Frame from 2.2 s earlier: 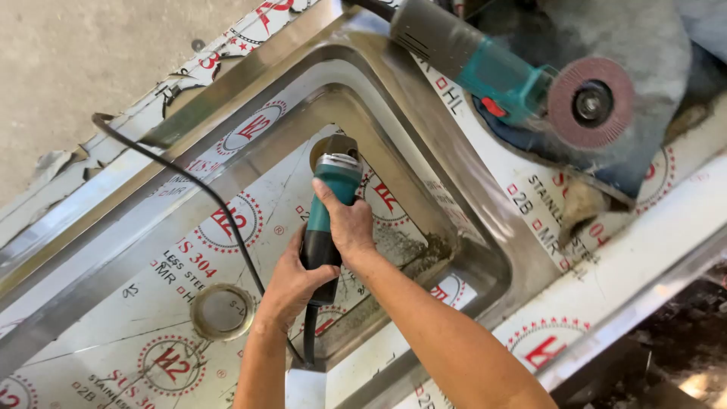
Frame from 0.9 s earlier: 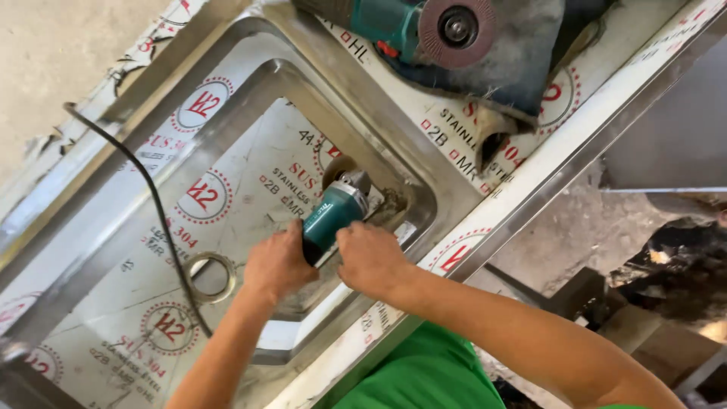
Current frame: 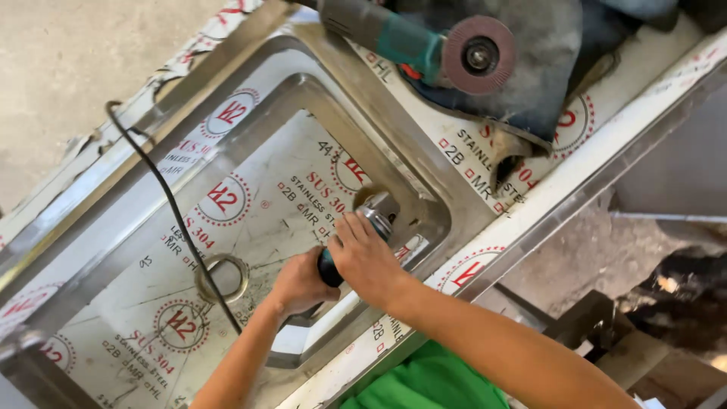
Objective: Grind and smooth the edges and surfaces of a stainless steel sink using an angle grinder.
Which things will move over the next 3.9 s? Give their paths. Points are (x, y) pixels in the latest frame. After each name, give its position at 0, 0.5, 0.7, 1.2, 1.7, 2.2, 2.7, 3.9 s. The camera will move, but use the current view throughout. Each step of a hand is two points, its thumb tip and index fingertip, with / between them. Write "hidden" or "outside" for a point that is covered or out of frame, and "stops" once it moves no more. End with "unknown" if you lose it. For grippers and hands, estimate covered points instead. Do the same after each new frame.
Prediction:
teal and black angle grinder with tan disc: (352, 241) outside outside (199, 327) (243, 264) (167, 279) hidden (704, 318)
left hand: (336, 295)/(324, 263) outside outside (359, 392)/(366, 402) (394, 398)/(395, 408) (404, 364)/(406, 370) outside (386, 303)/(385, 282)
right hand: (346, 262)/(339, 245) outside outside (213, 336)/(217, 316) (250, 276)/(262, 256) (166, 295)/(197, 275) unknown

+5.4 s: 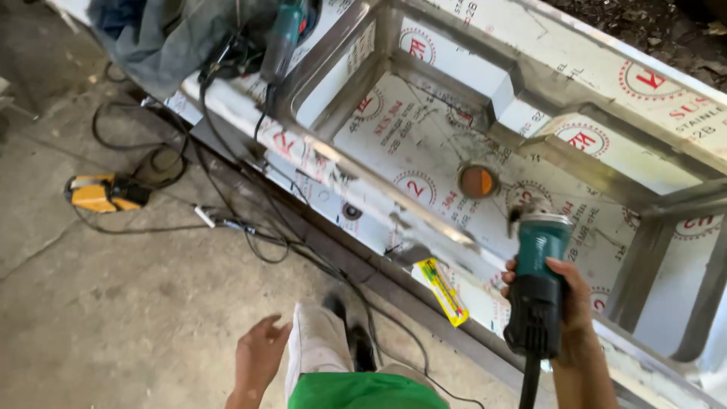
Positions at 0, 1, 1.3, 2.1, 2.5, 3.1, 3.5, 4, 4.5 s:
teal and black angle grinder with tan disc: (538, 276) (449, 106) (432, 79) (434, 68) (420, 71) (420, 74) (418, 74) (417, 69) (443, 81)
left hand: (295, 328)/(285, 316) (426, 102)/(426, 118) (429, 87)/(419, 110) (426, 51)/(422, 74) (416, 59)/(413, 79) (416, 60)/(413, 69) (411, 63)/(413, 76) (411, 54)/(409, 66) (407, 62)/(406, 40)
right hand: (555, 259)/(516, 263) (453, 97)/(429, 111) (433, 72)/(419, 82) (423, 63)/(431, 74) (411, 67)/(423, 71) (412, 69)/(421, 77) (411, 67)/(420, 74) (409, 65)/(419, 73) (434, 76)/(441, 87)

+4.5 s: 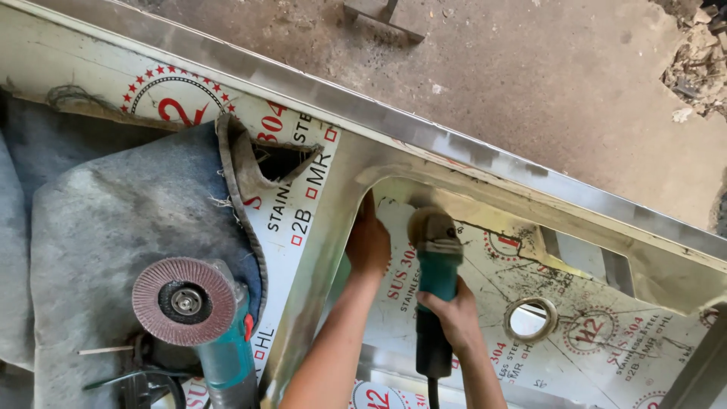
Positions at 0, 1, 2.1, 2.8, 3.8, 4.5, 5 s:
teal and black angle grinder with tan disc: (436, 286) (414, 278) (378, 254) (381, 262) (408, 264) (453, 273) (431, 265)
left hand: (374, 218)/(365, 185) (411, 114)/(390, 84) (408, 159)/(388, 102) (406, 155)/(386, 101) (406, 155)/(385, 104) (400, 148)/(387, 100) (441, 251)/(436, 260)
right hand: (422, 296)/(433, 282) (403, 294)/(417, 268) (360, 262)/(376, 249) (363, 267)/(378, 256) (392, 265)/(400, 258) (440, 269)/(445, 263) (422, 264)/(431, 256)

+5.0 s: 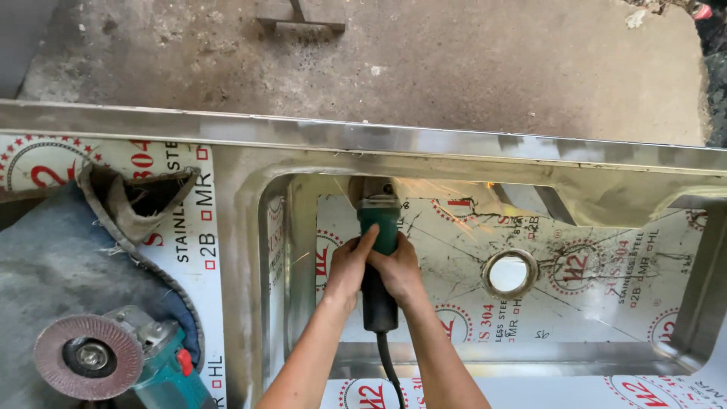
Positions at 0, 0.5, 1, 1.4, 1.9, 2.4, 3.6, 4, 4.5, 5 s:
teal and black angle grinder with tan disc: (378, 248) (438, 256) (422, 248) (474, 253) (476, 253) (429, 249) (404, 253) (358, 258) (350, 258) (381, 257)
left hand: (378, 232)/(383, 241) (441, 233)/(441, 245) (425, 223)/(427, 232) (479, 228)/(474, 242) (486, 227)/(480, 243) (432, 227)/(433, 240) (403, 233)/(408, 242) (350, 237)/(361, 243) (342, 237)/(352, 243) (376, 236)/(384, 246)
right hand: (368, 250)/(381, 239) (429, 258)/(435, 246) (416, 250)/(423, 240) (466, 252)/(466, 243) (469, 253)/(468, 245) (424, 252)/(427, 240) (397, 259)/(403, 245) (353, 264)/(363, 249) (344, 266)/(353, 249) (373, 262)/(381, 249)

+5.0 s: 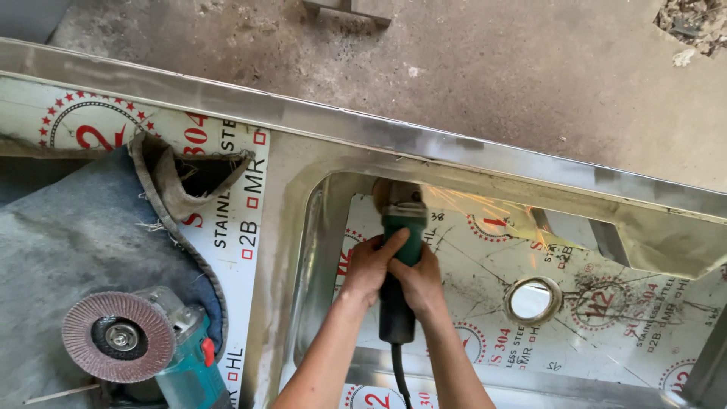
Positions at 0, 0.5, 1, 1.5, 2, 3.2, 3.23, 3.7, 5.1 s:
teal and black angle grinder with tan disc: (400, 256) (429, 258) (447, 259) (488, 266) (473, 262) (499, 276) (498, 275) (499, 271) (398, 252)
left hand: (401, 234)/(404, 245) (434, 235)/(435, 246) (457, 237)/(454, 246) (501, 243)/(494, 251) (484, 239)/(480, 247) (517, 259)/(504, 270) (516, 258)/(504, 268) (516, 247)/(505, 260) (398, 230)/(403, 239)
right hand: (392, 259)/(400, 247) (421, 262)/(429, 251) (444, 264)/(448, 250) (480, 267)/(482, 255) (467, 265)/(469, 251) (493, 281)/(493, 267) (493, 280)/(493, 266) (492, 269)/(491, 258) (392, 258)/(401, 245)

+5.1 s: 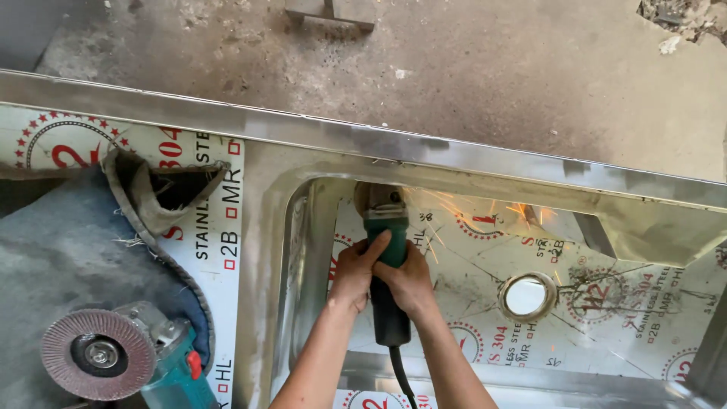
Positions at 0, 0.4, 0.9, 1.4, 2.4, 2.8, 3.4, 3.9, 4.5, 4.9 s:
teal and black angle grinder with tan disc: (386, 258) (359, 255) (351, 254) (467, 271) (366, 257) (360, 257) (356, 259) (375, 260) (498, 384) outside
left hand: (384, 236)/(391, 244) (354, 235)/(364, 237) (345, 233)/(355, 236) (474, 246)/(473, 256) (359, 238)/(369, 241) (352, 238)/(360, 237) (348, 235)/(359, 237) (371, 238)/(380, 245) outside/(476, 384) outside
right hand: (380, 265)/(390, 251) (351, 263)/(366, 248) (342, 262)/(360, 247) (459, 273)/(463, 261) (357, 266)/(371, 249) (351, 266)/(364, 251) (350, 265)/(362, 248) (369, 265)/(381, 250) (499, 399)/(486, 364) outside

